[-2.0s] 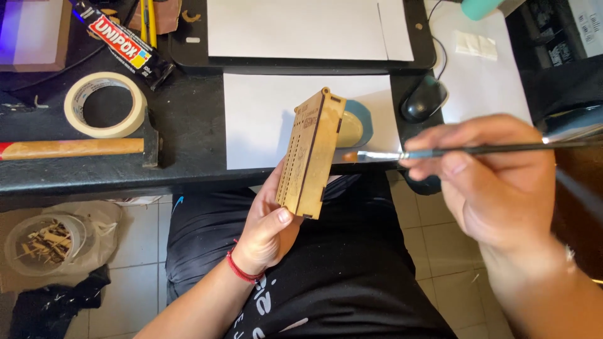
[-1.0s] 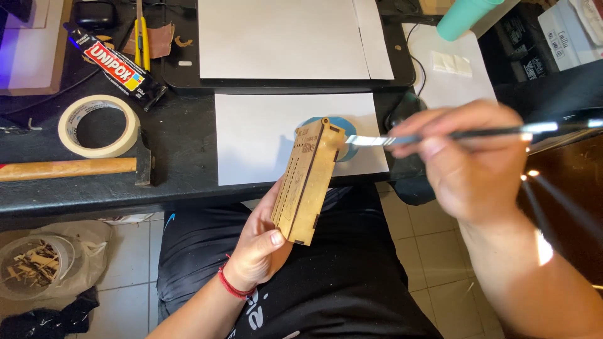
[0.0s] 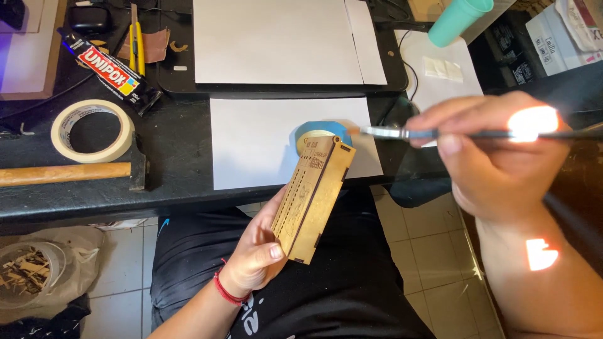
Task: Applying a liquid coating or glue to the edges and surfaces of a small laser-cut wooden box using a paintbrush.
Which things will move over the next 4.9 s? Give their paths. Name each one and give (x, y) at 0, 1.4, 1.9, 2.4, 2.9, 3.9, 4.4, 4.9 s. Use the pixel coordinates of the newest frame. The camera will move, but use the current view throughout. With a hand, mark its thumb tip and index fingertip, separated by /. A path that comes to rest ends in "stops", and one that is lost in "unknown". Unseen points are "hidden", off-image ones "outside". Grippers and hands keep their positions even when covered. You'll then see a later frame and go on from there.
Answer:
laser-cut wooden box: (313, 200) (318, 215) (321, 209) (318, 208) (325, 221) (314, 201) (326, 198) (329, 186)
black-handled paintbrush: (481, 135) (432, 268) (403, 291) (399, 314) (482, 213) (424, 216) (392, 255) (378, 245)
left hand: (282, 250)/(301, 181) (280, 259)/(316, 191) (281, 255)/(312, 189) (282, 253)/(311, 186) (291, 260)/(320, 196) (306, 264)/(285, 175) (316, 272)/(283, 176) (324, 279)/(272, 169)
right hand: (439, 135)/(436, 136) (401, 298)/(413, 278) (369, 322)/(372, 301) (382, 328)/(384, 313) (466, 214)/(467, 209) (392, 200)/(385, 196) (365, 240)/(343, 204) (350, 229)/(336, 199)

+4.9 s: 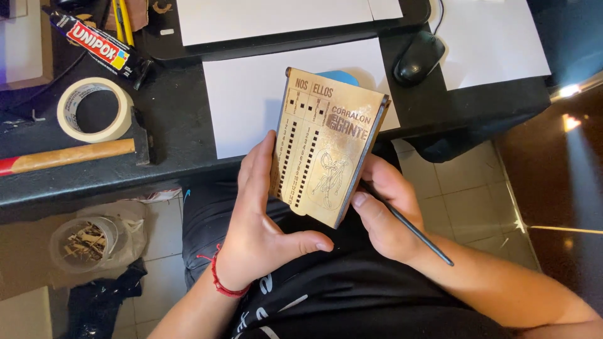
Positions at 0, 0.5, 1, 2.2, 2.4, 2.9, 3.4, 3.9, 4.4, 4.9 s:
laser-cut wooden box: (330, 148) (309, 158) (281, 230) (292, 206) (303, 202) (304, 213) (307, 217) (310, 221) (316, 226) (315, 225)
black-handled paintbrush: (388, 209) (372, 222) (477, 116) (430, 53) (432, 72) (392, 250) (386, 210) (386, 218) (393, 233) (400, 247)
left hand: (327, 247)/(267, 135) (328, 238)/(272, 137) (303, 243)/(284, 194) (300, 235)/(252, 194) (305, 235)/(260, 191) (306, 236)/(260, 201) (304, 237)/(260, 206) (307, 238)/(264, 210) stops
right hand: (356, 194)/(341, 161) (346, 206)/(335, 183) (445, 121)/(429, 89) (406, 50)/(405, 60) (423, 66)/(413, 81) (352, 250)/(353, 222) (331, 219)/(330, 191) (324, 221)/(326, 196) (344, 233)/(342, 207) (351, 255)/(351, 225)

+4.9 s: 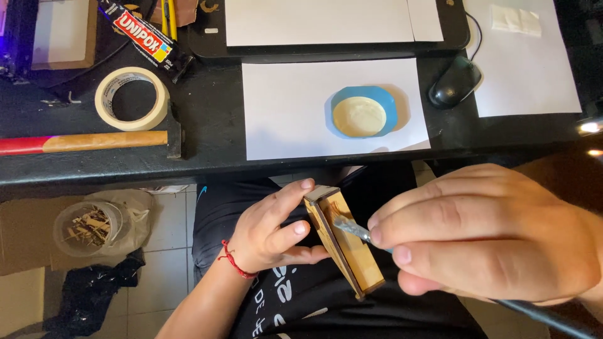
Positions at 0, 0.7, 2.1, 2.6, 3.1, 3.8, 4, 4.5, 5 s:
laser-cut wooden box: (344, 241) (340, 241) (338, 250) (344, 257) (340, 255) (346, 258) (341, 254) (343, 259) (353, 254)
black-handled paintbrush: (457, 281) (486, 298) hidden hidden (486, 300) (470, 225) (477, 250) (500, 221) (500, 255)
left hand: (333, 249)/(303, 225) (326, 252)/(301, 224) (319, 253)/(298, 232) (325, 260)/(305, 239) (323, 260)/(298, 236) (330, 259)/(307, 239) (327, 253)/(304, 235) (326, 262)/(304, 240) (337, 260)/(312, 238)
right hand: (397, 281)/(406, 252) (408, 309)/(410, 277) unknown

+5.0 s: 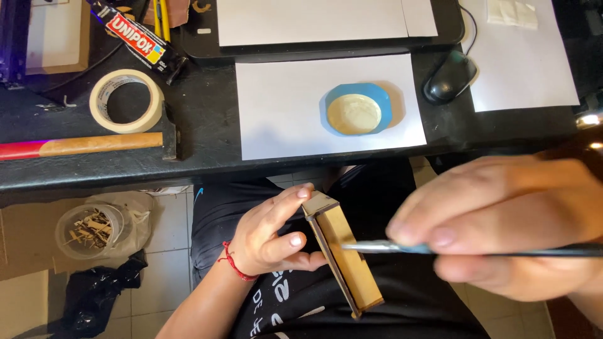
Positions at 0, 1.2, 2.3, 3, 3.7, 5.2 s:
laser-cut wooden box: (343, 252) (287, 182) (294, 144) (293, 191) (306, 194) (275, 154)
black-handled paintbrush: (481, 250) (424, 200) (406, 183) (414, 201) (410, 200) (457, 185)
left hand: (328, 258)/(299, 237) (280, 268)/(276, 167) (301, 251)/(237, 146) (198, 301)/(175, 115) (307, 234)/(264, 156) (199, 164)/(242, 118)
right hand: (446, 263)/(434, 240) (394, 228)/(392, 205) (342, 208)/(376, 199) (375, 214)/(395, 194) (363, 212)/(393, 203) (481, 206)/(419, 159)

